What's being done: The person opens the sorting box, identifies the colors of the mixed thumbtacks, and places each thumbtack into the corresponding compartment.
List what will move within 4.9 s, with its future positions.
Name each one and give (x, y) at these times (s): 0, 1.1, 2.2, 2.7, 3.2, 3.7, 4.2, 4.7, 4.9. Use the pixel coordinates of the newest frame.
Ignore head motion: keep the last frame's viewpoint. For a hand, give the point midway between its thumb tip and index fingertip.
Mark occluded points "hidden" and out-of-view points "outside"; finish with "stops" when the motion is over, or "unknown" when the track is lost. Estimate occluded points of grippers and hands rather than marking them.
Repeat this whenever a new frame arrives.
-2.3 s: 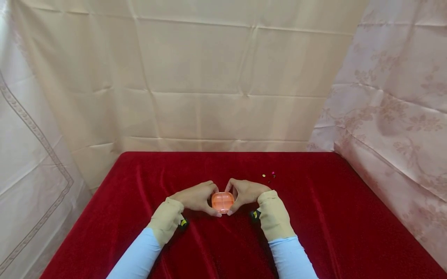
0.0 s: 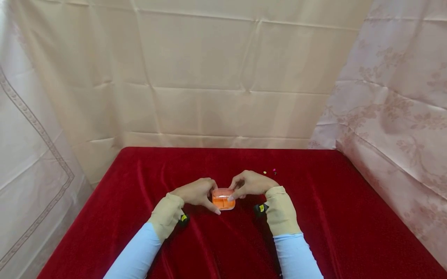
right hand: (230, 196) (230, 189) (231, 182) (232, 180) (234, 178) (237, 177) (243, 176) (256, 172) (257, 171)

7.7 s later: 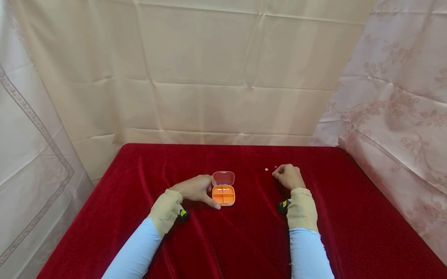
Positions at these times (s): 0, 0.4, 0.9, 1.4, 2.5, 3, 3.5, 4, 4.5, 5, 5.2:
dark thumbtack: (272, 174) (273, 174) (275, 165) (278, 164) (270, 165) (268, 164) (264, 166) (260, 167) stops
right hand: (275, 175) (275, 174) (274, 166) (279, 165) (270, 167) (270, 166) (266, 167) (262, 168) stops

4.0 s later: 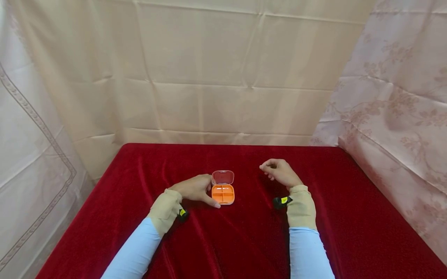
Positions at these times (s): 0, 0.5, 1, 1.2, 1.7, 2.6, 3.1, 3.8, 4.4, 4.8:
dark thumbtack: (260, 167) (258, 167) (258, 168) (257, 168) (254, 170) (249, 171) (246, 173) (242, 177) (237, 178) (236, 179)
right hand: (262, 168) (261, 169) (260, 169) (259, 169) (256, 171) (251, 173) (248, 174) (243, 177) (240, 179) (239, 180)

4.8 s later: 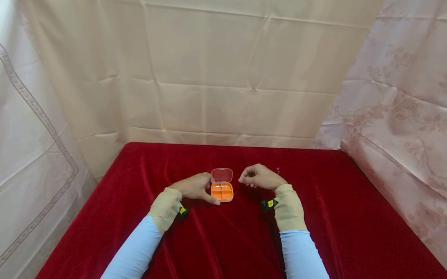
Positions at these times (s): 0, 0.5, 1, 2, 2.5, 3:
dark thumbtack: (239, 181) (237, 182) (233, 184) (225, 190) (221, 193) (218, 194)
right hand: (242, 181) (240, 181) (235, 185) (227, 191) (223, 193) (221, 194)

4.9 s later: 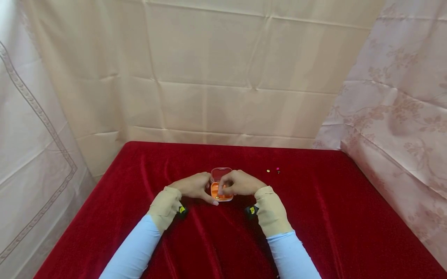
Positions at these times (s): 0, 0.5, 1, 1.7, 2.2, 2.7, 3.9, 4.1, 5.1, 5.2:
right hand: (221, 193) (227, 189) (235, 183) (243, 177) (251, 173) (255, 171) (273, 168) (279, 169) (279, 174) (279, 174)

